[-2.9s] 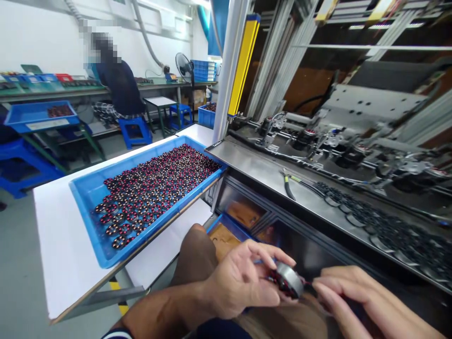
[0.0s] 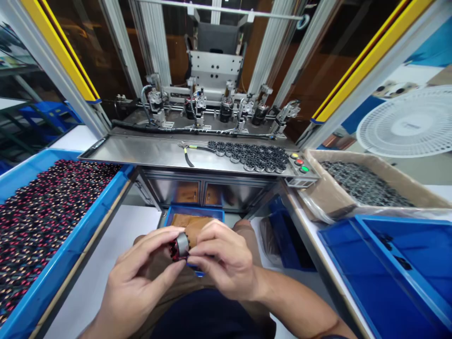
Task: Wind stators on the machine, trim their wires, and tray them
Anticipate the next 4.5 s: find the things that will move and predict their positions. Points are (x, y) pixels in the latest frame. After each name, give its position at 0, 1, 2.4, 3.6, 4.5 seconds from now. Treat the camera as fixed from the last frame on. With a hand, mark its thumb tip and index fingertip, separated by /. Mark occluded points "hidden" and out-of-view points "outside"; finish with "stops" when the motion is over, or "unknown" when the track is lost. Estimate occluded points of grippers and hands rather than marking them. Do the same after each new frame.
wound stator with red and copper coils: (180, 247) (178, 255) (157, 256) (132, 246) (149, 248)
wire cutters with green and black handles: (187, 149) (187, 149) (187, 149) (192, 195) (186, 269)
left hand: (176, 262)/(175, 235) (171, 275)/(158, 236) (155, 266)/(155, 249) (135, 254)/(133, 232) (151, 256)/(148, 235)
right hand: (191, 263)/(190, 256) (189, 280)/(187, 251) (178, 190)/(183, 187) (192, 207)/(186, 197) (193, 287)/(170, 256)

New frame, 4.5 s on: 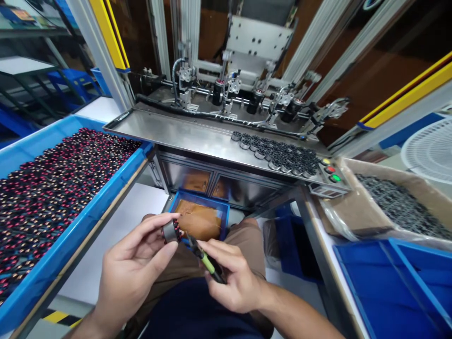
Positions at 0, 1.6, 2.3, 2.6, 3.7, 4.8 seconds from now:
wound stator with red and copper coils: (172, 232) (176, 247) (178, 244) (179, 245) (70, 256) outside
wire cutters with green and black handles: (205, 259) (225, 258) (215, 278) (214, 275) (193, 127) (190, 132)
left hand: (173, 240)/(172, 219) (172, 250)/(170, 231) (165, 254)/(177, 243) (168, 255)/(176, 246) (69, 268)/(76, 225) outside
right hand: (208, 278)/(191, 243) (228, 277)/(209, 247) (229, 324)/(200, 261) (227, 319)/(197, 260) (191, 134)/(194, 124) (189, 137)/(196, 132)

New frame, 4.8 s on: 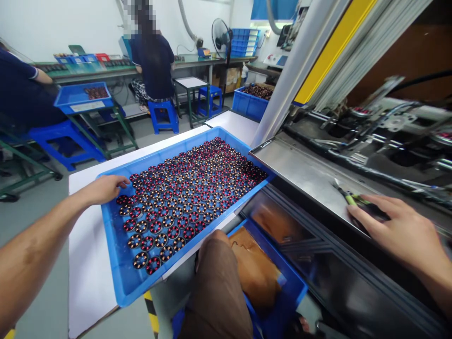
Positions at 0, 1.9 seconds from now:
left hand: (131, 188)/(130, 185) (202, 159)/(205, 150)

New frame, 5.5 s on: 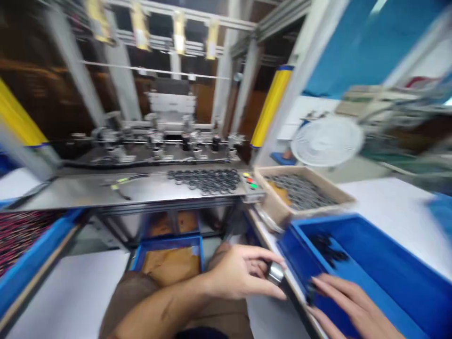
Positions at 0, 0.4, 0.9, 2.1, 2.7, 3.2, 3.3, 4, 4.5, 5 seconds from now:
silver stator core: (275, 273) (301, 287) (295, 284) (286, 280) (290, 284) (291, 294) (283, 285) (273, 264) (294, 286) (292, 286)
black plastic insulator cap: hidden (321, 296) (315, 292) (302, 293) (304, 297) (296, 305) hidden hidden hidden hidden
black plastic insulator cap: hidden hidden hidden hidden hidden hidden hidden (317, 259) (310, 294) (304, 295)
left hand: (286, 313)/(281, 263) (311, 318)/(310, 278) (306, 314)/(307, 277) (297, 306)/(296, 272) (301, 310)/(301, 276) (296, 302)/(300, 287) (287, 296)/(293, 280) (277, 277)/(282, 254) (304, 309)/(305, 275) (302, 313)/(305, 277)

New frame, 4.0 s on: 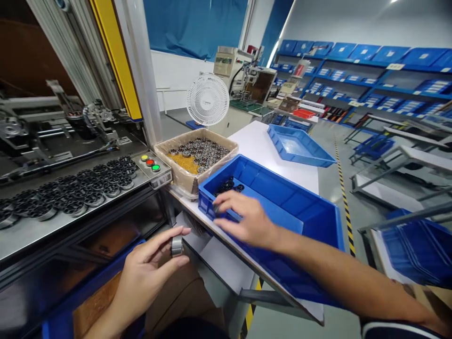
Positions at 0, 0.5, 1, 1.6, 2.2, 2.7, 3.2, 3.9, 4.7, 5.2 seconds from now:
silver stator core: (177, 246) (196, 256) (193, 258) (199, 256) outside hidden hidden hidden hidden hidden
black plastic insulator cap: (215, 209) (205, 256) (202, 260) (205, 258) outside hidden hidden hidden hidden hidden
silver stator core: hidden hidden hidden hidden hidden hidden hidden (184, 236) (192, 257) (195, 257)
black plastic insulator cap: hidden hidden hidden hidden hidden hidden (236, 216) (214, 234) (203, 257) (205, 257)
left hand: (185, 255)/(184, 229) (207, 269)/(202, 237) (205, 275)/(202, 240) (200, 273)/(207, 234) outside unknown
right hand: (217, 218)/(221, 212) (203, 267)/(203, 248) (206, 274)/(203, 251) (207, 254)/(201, 227) (245, 206)/(243, 210) (236, 224)/(233, 227) (240, 223)/(235, 223) (222, 228)/(217, 225) (207, 271)/(205, 246) (209, 270)/(205, 245)

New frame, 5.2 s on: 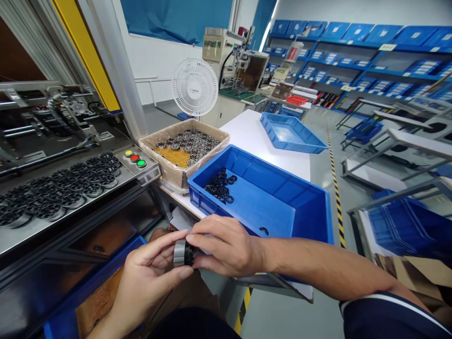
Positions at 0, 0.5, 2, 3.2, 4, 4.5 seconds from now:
silver stator core: (179, 253) (173, 237) (188, 255) (184, 251) hidden hidden
black plastic insulator cap: (189, 253) (177, 243) hidden hidden hidden hidden
left hand: (192, 267)/(188, 232) (172, 251)/(174, 224) (201, 271)/(194, 237) (177, 262)/(186, 229) outside (171, 148)/(168, 142)
right hand: (194, 266)/(188, 242) (219, 189)/(218, 174) (203, 249)/(195, 245) (198, 257)/(190, 218) (244, 210)/(236, 201) (234, 221)/(232, 224)

